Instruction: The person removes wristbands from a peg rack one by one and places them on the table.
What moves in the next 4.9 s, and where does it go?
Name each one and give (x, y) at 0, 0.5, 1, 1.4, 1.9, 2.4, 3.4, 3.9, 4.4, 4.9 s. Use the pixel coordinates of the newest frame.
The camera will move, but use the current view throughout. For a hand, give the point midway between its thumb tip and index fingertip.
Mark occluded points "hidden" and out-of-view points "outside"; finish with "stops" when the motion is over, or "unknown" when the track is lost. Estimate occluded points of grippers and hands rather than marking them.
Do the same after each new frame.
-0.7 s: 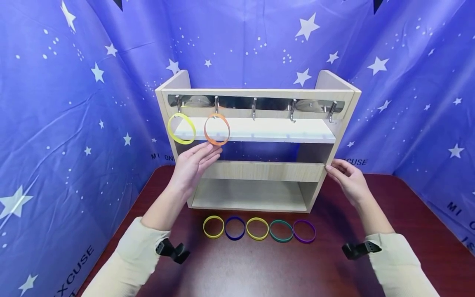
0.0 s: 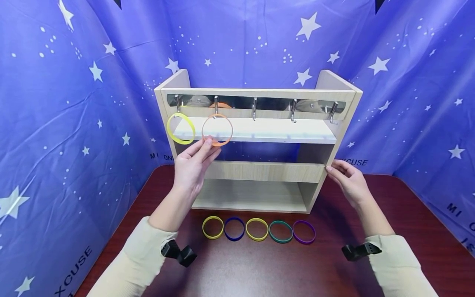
orange wristband: (217, 130) (221, 130) (222, 134) (226, 146) (225, 158) (219, 162) (212, 174) (209, 183) (208, 190) (205, 194)
left hand: (213, 138) (213, 135) (214, 138) (216, 147) (215, 159) (209, 163) (204, 175) (202, 183) (201, 190) (197, 194)

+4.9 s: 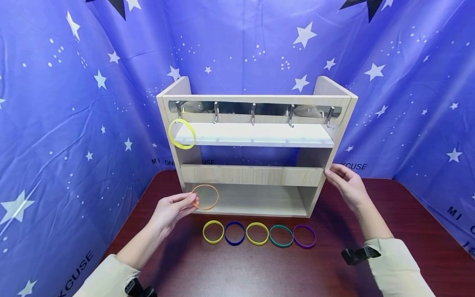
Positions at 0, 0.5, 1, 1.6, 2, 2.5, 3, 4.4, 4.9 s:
orange wristband: (205, 197) (199, 202) (196, 206) (194, 214) (193, 216) (193, 220) (193, 227) stops
left hand: (198, 197) (194, 202) (191, 206) (188, 214) (187, 218) (188, 222) (189, 231) (185, 227) (186, 189)

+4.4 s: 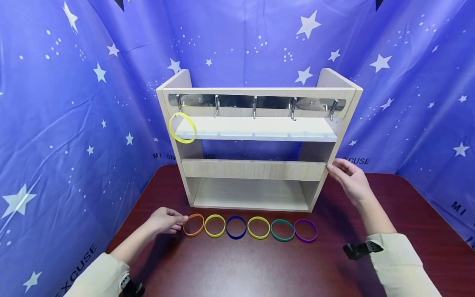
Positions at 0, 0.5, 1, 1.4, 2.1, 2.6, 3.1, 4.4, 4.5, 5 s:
yellow wristband: (183, 128) (183, 128) (183, 128) (183, 128) (183, 128) (185, 127) (179, 123) (181, 149) (180, 151) (178, 167)
left hand: (187, 221) (187, 184) (180, 149) (181, 140) (177, 135) (175, 129) (170, 123) (172, 150) (170, 152) (169, 167)

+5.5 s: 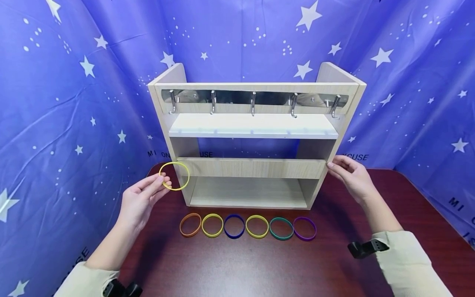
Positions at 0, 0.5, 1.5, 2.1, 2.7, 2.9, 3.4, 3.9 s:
yellow wristband: (174, 176) (169, 180) (168, 194) (169, 203) (168, 211) (168, 213) (169, 219) hidden
left hand: (164, 177) (160, 181) (161, 196) (161, 205) (161, 214) (162, 217) (164, 222) unknown

